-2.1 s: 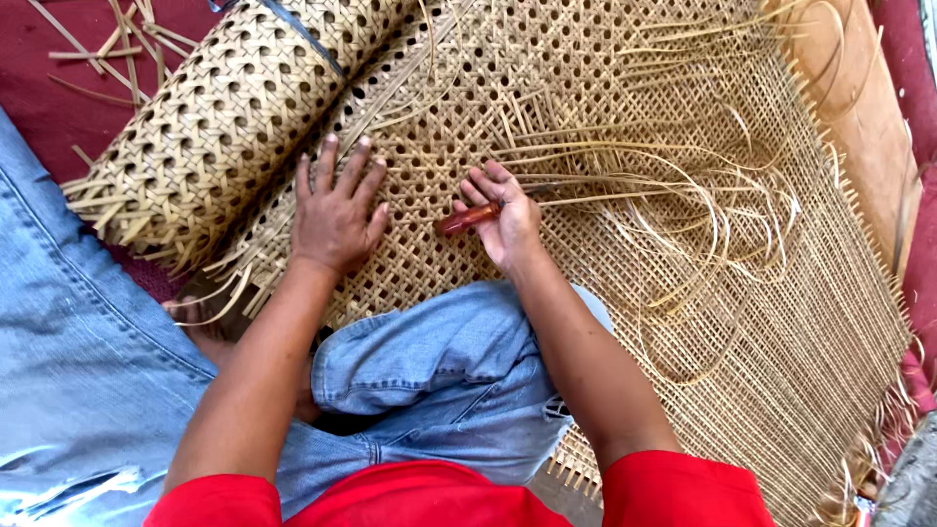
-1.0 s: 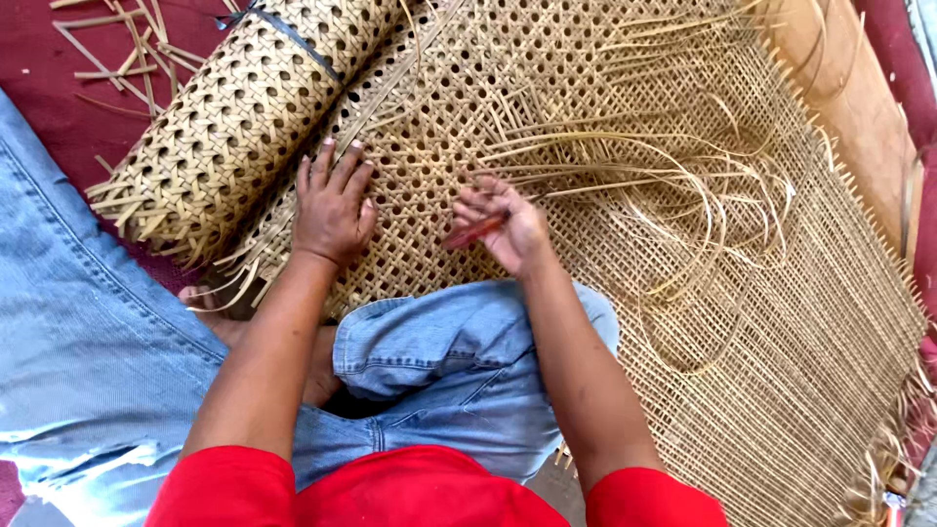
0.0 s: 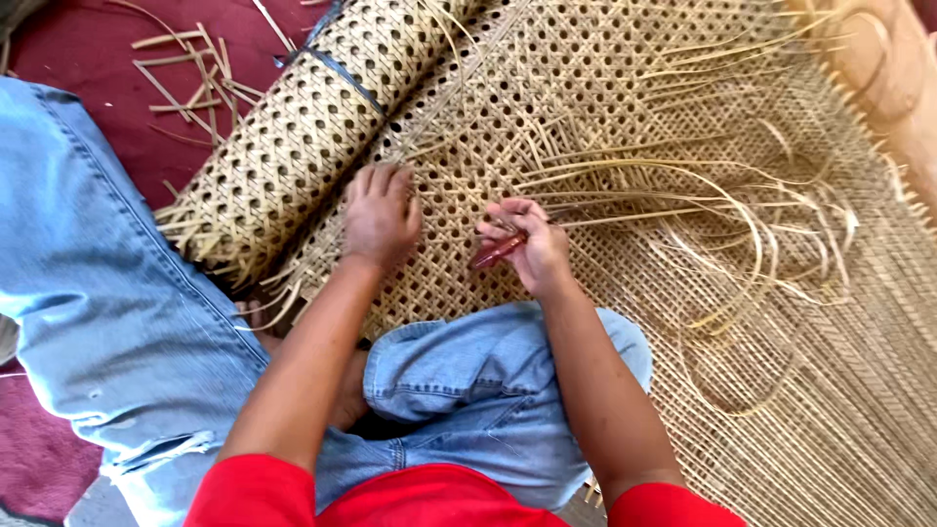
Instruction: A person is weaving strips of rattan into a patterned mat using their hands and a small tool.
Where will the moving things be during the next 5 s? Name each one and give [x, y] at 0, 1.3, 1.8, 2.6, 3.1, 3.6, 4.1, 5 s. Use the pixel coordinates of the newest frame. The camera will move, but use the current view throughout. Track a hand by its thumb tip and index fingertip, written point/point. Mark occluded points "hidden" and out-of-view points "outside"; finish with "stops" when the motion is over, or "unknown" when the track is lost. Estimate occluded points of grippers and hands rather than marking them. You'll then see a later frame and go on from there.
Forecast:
red-handled weaving tool: [505, 246] [552, 199] [464, 191] [529, 130] [517, 118] [525, 118] [524, 108] [534, 137]
long thin rattan strip: hidden [425, 221] [314, 213] [213, 115] [214, 115] [226, 116] [227, 114] [212, 84]
left hand: [418, 204]/[412, 174] [366, 204]/[365, 222] [436, 215]/[436, 185] [406, 178]/[405, 187] [410, 175]/[409, 187] [419, 171]/[410, 179] [420, 169]/[409, 179] [411, 172]/[406, 174]
right hand: [513, 217]/[506, 202] [524, 195]/[524, 202] [446, 197]/[443, 198] [464, 151]/[471, 154] [436, 143]/[451, 148] [455, 142]/[466, 146] [453, 145]/[469, 143] [448, 143]/[461, 152]

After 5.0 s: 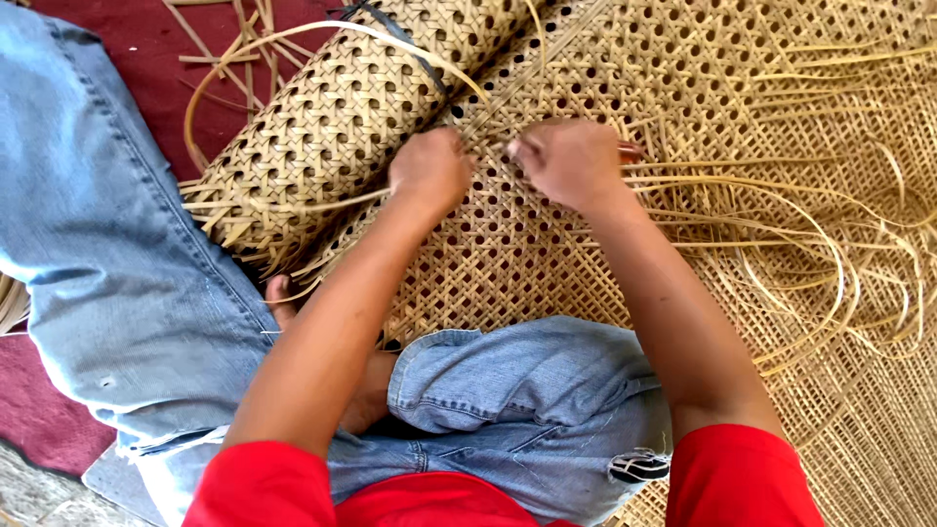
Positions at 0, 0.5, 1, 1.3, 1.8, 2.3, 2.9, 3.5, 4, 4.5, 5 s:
red-handled weaving tool: [624, 152] [601, 173] [532, 137] [575, 147] [648, 155] [640, 94] [547, 141] [547, 139] [595, 137] [802, 153] [558, 141]
long thin rattan strip: [249, 45] [305, 26] [310, 65] [312, 58] [306, 65] [304, 74] [321, 62] [339, 64] [270, 107] [329, 41] [317, 44]
left hand: [466, 168]/[459, 168] [522, 178]/[520, 159] [482, 173]/[473, 177] [486, 177]/[474, 188] [482, 176]/[479, 186] [474, 169]/[484, 170] [492, 151]/[514, 120] [429, 193]/[419, 205] [331, 190]/[318, 197] [618, 203]/[622, 120] [516, 177]/[498, 184]
right hand: [518, 145]/[529, 156] [586, 187]/[580, 185] [514, 171]/[527, 166] [509, 155]/[546, 147] [539, 150]/[562, 149] [550, 131]/[561, 154] [531, 151]/[537, 140] [532, 155]/[538, 151] [587, 137]/[576, 148] [754, 137]/[760, 165] [533, 168]/[553, 162]

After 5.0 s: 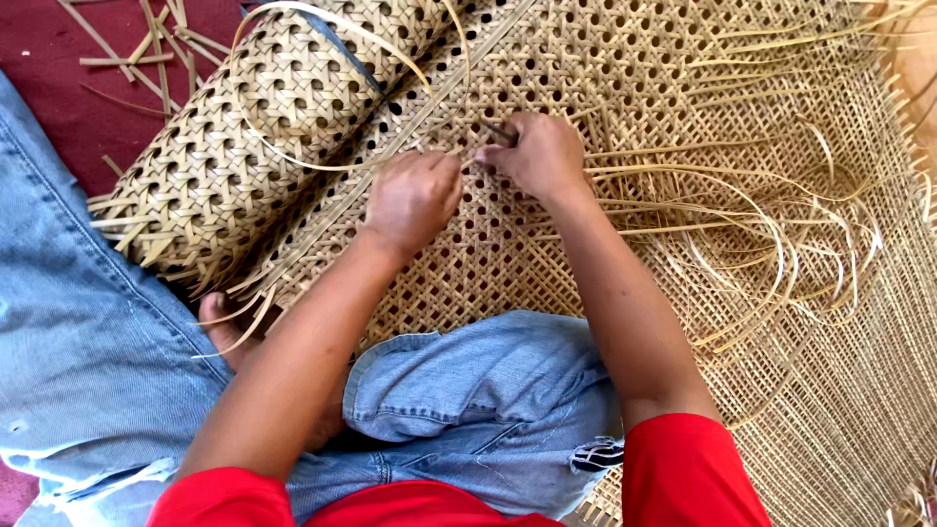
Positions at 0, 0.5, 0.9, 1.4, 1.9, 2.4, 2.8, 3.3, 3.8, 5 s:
red-handled weaving tool: [505, 135] [626, 142] [621, 112] [601, 120] [613, 128] [576, 142] [646, 135] [593, 124] [831, 111] [674, 147]
long thin rattan strip: [239, 37] [242, 39] [244, 58] [239, 73] [256, 80] [257, 76] [257, 84] [261, 94] stops
left hand: [466, 174]/[448, 181] [454, 171]/[459, 180] [448, 169]/[459, 178] [462, 154]/[470, 150] [531, 169]/[529, 140] [480, 174]/[475, 191] [477, 174]/[479, 188] [512, 161]/[501, 169] [532, 144]/[550, 136] [502, 171]/[501, 190]
right hand: [482, 163]/[503, 157] [529, 133]/[534, 140] [506, 132]/[530, 144] [592, 124]/[578, 132] [589, 132]/[579, 130] [501, 155]/[539, 129] [552, 139]/[559, 136] [534, 133]/[556, 132] [783, 95]/[799, 115] [574, 131]/[583, 138]

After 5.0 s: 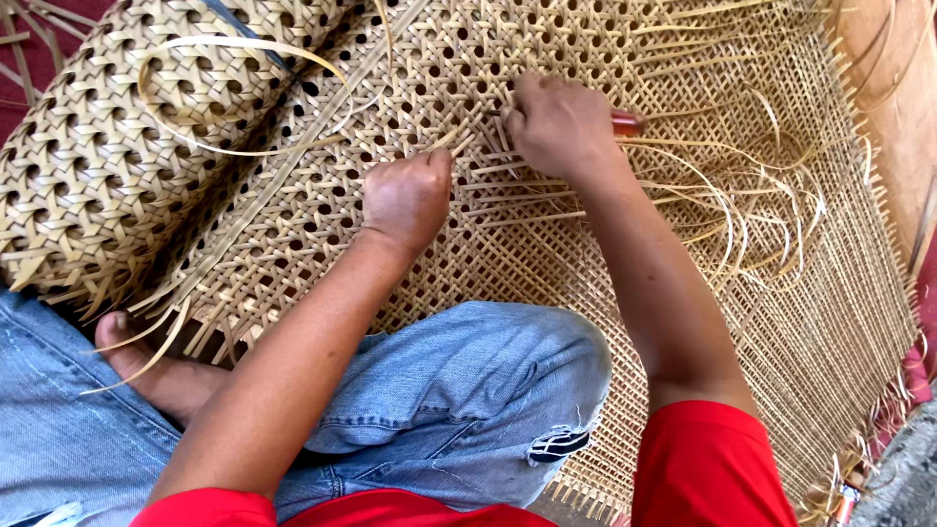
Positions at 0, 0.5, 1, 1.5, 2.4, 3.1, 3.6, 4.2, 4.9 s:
red-handled weaving tool: [616, 124] [617, 80] [520, 110] [696, 111] hidden [555, 129] [674, 175] [521, 210] [524, 136]
long thin rattan strip: [142, 81] [145, 83] [140, 73] [150, 71] hidden [529, 128] [596, 161] [413, 158] [231, 124]
left hand: [438, 158]/[439, 179] [441, 161]/[442, 174] [460, 134]/[467, 127] [352, 167]/[322, 128] [339, 142]/[340, 136] [362, 143]/[352, 132] [552, 190]/[572, 114] [477, 239]/[467, 235] [473, 146]/[458, 149]
right hand: [511, 110]/[523, 118] [508, 102]/[525, 126] [504, 108]/[513, 119] [625, 78]/[677, 58] [740, 129]/[758, 105] [529, 138]/[553, 139] [628, 161]/[630, 182] [502, 210]/[499, 211] [505, 142]/[520, 129]

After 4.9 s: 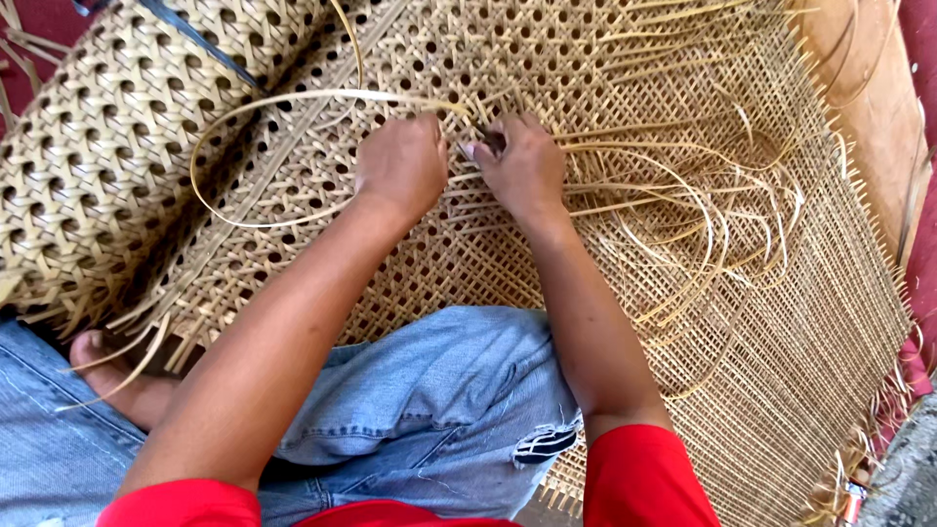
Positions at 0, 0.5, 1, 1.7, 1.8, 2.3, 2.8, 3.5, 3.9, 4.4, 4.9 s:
red-handled weaving tool: [496, 141] [503, 140] [601, 145] [570, 139] [528, 118] [598, 113] [552, 123] [512, 128] [555, 121] stops
long thin rattan strip: [205, 139] [240, 150] [253, 157] [239, 129] [235, 134] [386, 115] [330, 132] [330, 140] [358, 130] [353, 138] [359, 139]
left hand: [446, 152]/[432, 156] [474, 148]/[461, 151] [470, 147]/[457, 157] [432, 159]/[455, 161] [437, 153]/[458, 143] [541, 135]/[542, 133] [483, 123]/[509, 94] [506, 106]/[517, 104] [496, 111]/[487, 121] [483, 125]/[474, 136] [507, 142]/[473, 150]
right hand: [478, 148]/[492, 134] [494, 148]/[501, 142] [508, 125]/[523, 130] [514, 131]/[522, 129] [498, 136]/[527, 132] [559, 107]/[579, 124] [516, 128]/[515, 122] [497, 157]/[508, 149] [525, 118]/[522, 113] [524, 125]/[527, 120] [515, 133]/[519, 137]

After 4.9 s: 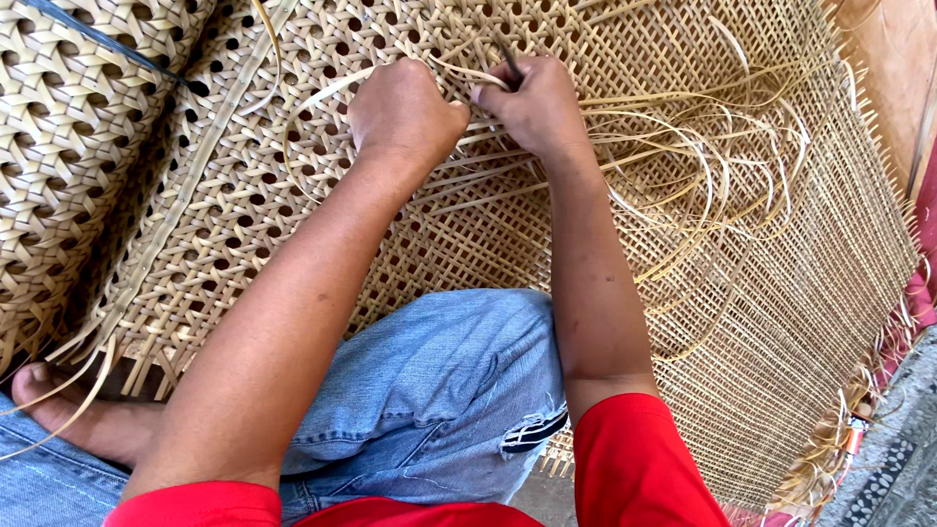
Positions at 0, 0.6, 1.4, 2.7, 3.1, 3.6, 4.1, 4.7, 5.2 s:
red-handled weaving tool: [515, 76] [479, 87] [478, 103] [601, 94] [595, 28] [607, 37] [594, 4] [563, 61] [524, 78]
long thin rattan strip: [293, 117] [295, 109] [280, 86] [318, 147] [326, 149] [326, 151] [327, 155] [322, 132] [331, 99]
left hand: [469, 104]/[431, 117] [459, 134]/[456, 147] [451, 127]/[451, 141] [448, 123]/[444, 142] [456, 119]/[454, 119] [453, 120]/[451, 140] [446, 127]/[444, 141] [464, 102]/[461, 114] [434, 97]/[444, 84]
right hand: [477, 93]/[482, 97] [464, 106]/[465, 97] [481, 112]/[475, 114] [505, 97]/[515, 99] [490, 73]/[520, 94] [508, 63]/[521, 77] [505, 48]/[514, 52] [493, 88]/[510, 73] [504, 80]/[511, 89]

